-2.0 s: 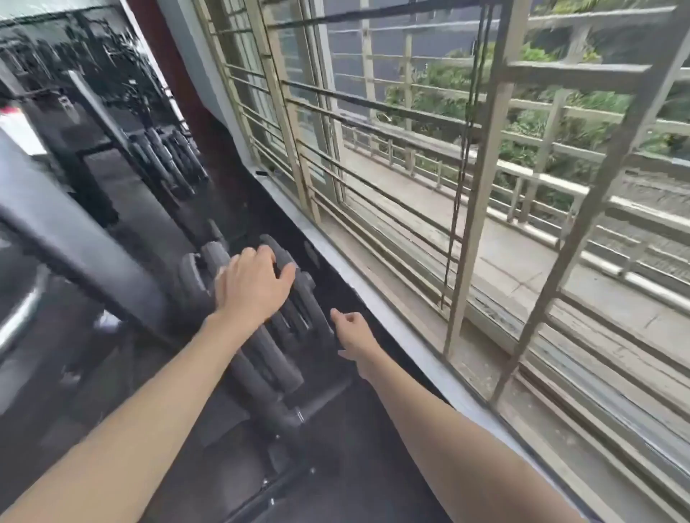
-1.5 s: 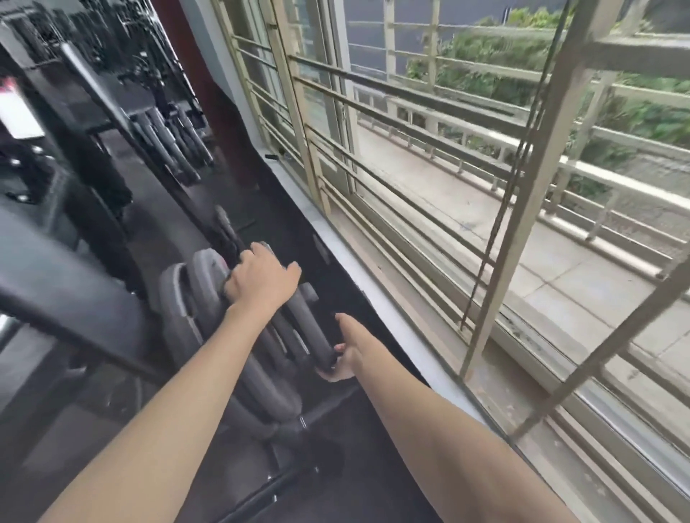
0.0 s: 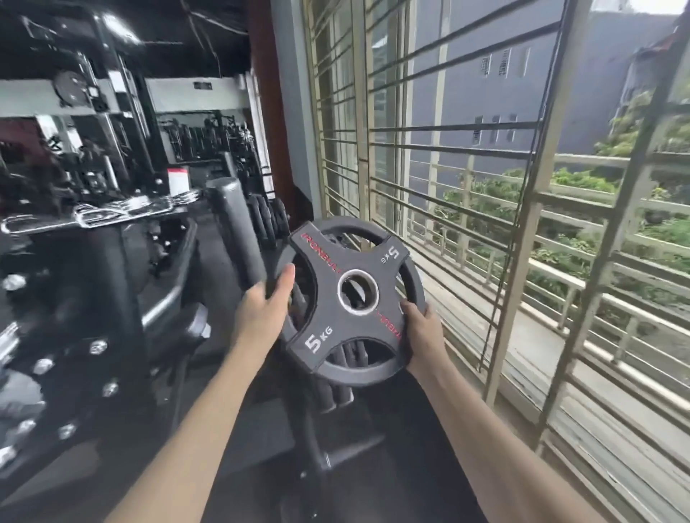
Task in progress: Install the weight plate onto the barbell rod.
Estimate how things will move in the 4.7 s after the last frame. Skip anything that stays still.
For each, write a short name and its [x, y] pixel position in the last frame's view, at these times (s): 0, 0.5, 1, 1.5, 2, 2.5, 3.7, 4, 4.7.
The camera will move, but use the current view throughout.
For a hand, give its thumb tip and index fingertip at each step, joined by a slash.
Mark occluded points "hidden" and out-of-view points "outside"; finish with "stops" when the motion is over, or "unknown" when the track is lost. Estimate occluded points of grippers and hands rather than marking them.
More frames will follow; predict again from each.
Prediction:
black 5 kg weight plate: [354, 298] outside hidden hidden outside outside outside outside outside
left hand: [285, 261]/[291, 285] outside unknown
right hand: [397, 305]/[399, 300] [256, 469]/[257, 453] unknown

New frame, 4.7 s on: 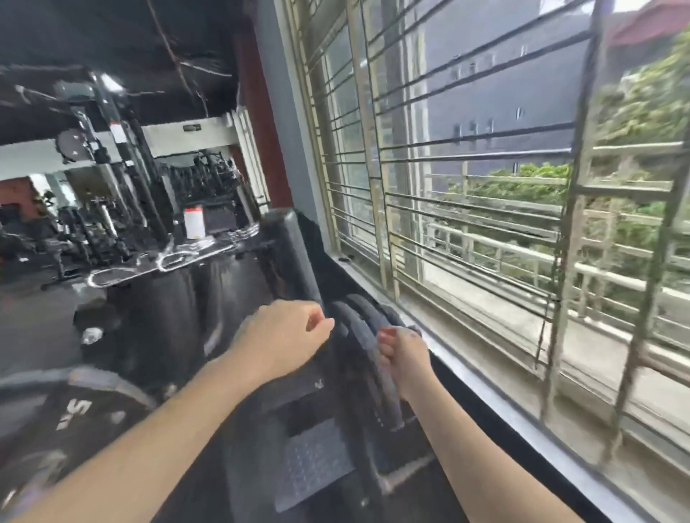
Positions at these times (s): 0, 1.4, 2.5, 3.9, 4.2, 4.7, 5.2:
left hand: [332, 318]/[317, 336] [419, 303]/[412, 292] [222, 389]/[221, 400] unknown
right hand: [391, 337]/[381, 335] [432, 345]/[427, 359] [356, 333]/[365, 324] unknown

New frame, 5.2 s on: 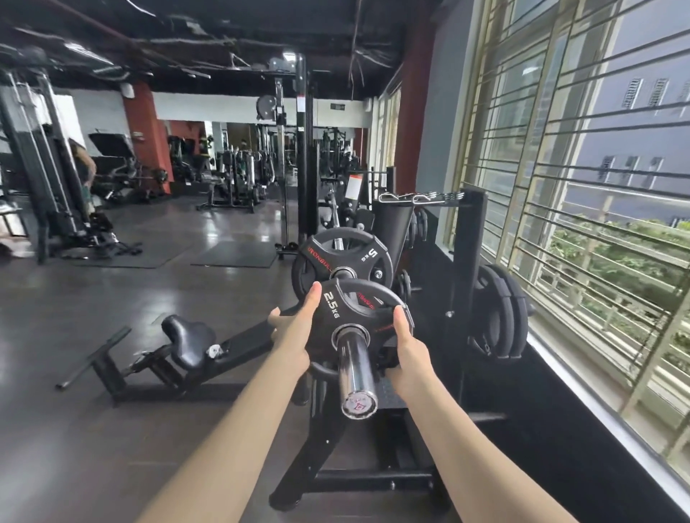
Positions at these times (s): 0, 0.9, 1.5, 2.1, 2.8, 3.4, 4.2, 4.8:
black 2.5 kg weight plate: [351, 332] [344, 278] stops
black 2.5 kg weight plate: hidden hidden hidden [520, 313] [503, 321] [550, 310] [536, 259] [498, 333]
left hand: [320, 279]/[279, 305] [323, 237]/[277, 261] [424, 233]/[424, 246] [546, 274]/[536, 281] [508, 287]/[496, 288] [554, 282]/[541, 278] [517, 227]/[492, 240] [433, 308]/[433, 327]
right hand: [391, 310]/[381, 333] [372, 254]/[369, 280] [456, 277]/[447, 277] [547, 312]/[537, 313] [510, 327]/[503, 338] [548, 320]/[535, 324] [558, 248]/[540, 263] [528, 289]/[512, 301]

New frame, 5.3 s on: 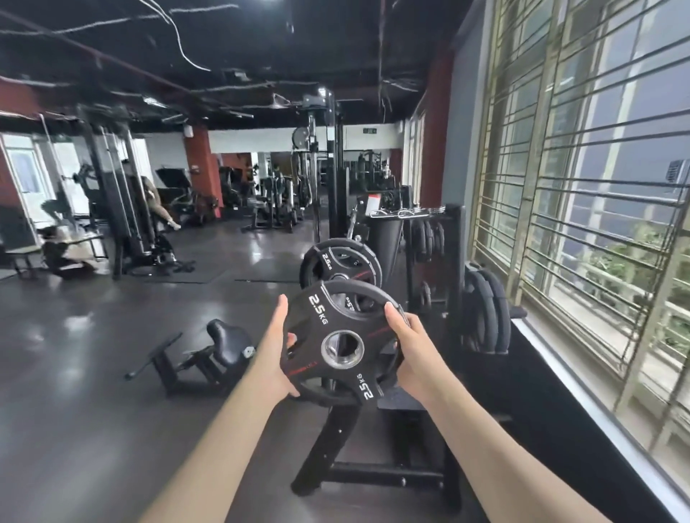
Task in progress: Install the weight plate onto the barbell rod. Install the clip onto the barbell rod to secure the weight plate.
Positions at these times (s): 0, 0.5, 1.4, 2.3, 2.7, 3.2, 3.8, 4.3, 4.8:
black 2.5 kg weight plate: [343, 346] [333, 357] [333, 328] [341, 297] [340, 286] stops
chrome spring clip: [385, 215] [385, 215] [385, 215] [385, 215] [385, 215] [385, 215] [379, 214] [375, 213] [355, 178]
left hand: [294, 289]/[310, 329] [291, 299]/[296, 329] [286, 280]/[277, 307] [315, 260]/[317, 287] [322, 241]/[317, 270] [339, 229]/[338, 227] [420, 201]/[412, 202] [416, 202]/[407, 210] [361, 146]/[365, 156]
right hand: [383, 307]/[381, 319] [366, 317]/[368, 335] [352, 302]/[366, 339] [361, 268]/[354, 291] [362, 263]/[357, 282] [393, 261]/[390, 264] [425, 238]/[422, 237] [419, 237]/[415, 237] [392, 221]/[389, 222]

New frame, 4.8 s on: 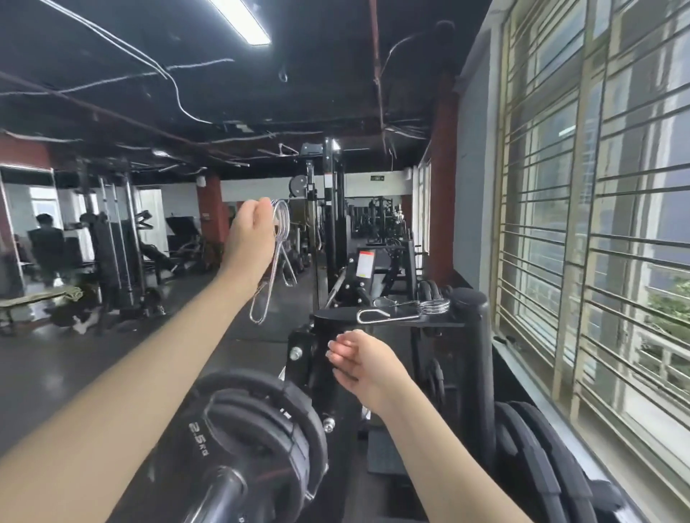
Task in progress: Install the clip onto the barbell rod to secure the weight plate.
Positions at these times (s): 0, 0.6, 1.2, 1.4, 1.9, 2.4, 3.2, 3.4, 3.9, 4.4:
chrome spring clip: [274, 257] [58, 497] hidden hidden outside outside outside outside outside outside
left hand: [267, 199]/[280, 219] outside unknown
right hand: [343, 340]/[336, 341] outside unknown

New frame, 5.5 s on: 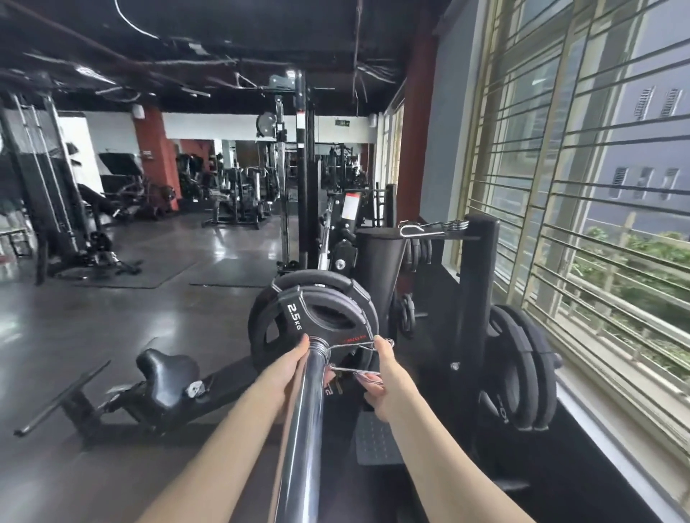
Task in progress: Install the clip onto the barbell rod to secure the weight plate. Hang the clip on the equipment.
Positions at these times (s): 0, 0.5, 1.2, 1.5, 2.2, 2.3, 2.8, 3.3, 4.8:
chrome spring clip: [434, 228] [434, 228] [434, 228] [434, 228] [434, 228] [434, 228] [434, 228] [447, 227] outside
left hand: [313, 335]/[327, 364] [318, 342]/[330, 371] [314, 337]/[320, 375] [300, 311]/[280, 267] [309, 320]/[299, 264] [313, 314]/[301, 266] [451, 231]/[443, 220] [466, 230]/[456, 231] outside
right hand: [370, 337]/[365, 365] [373, 339]/[372, 368] [376, 333]/[376, 366] [343, 311]/[380, 289] [325, 310]/[351, 272] [328, 305]/[354, 274] [448, 276]/[438, 282] [461, 274]/[449, 278] outside

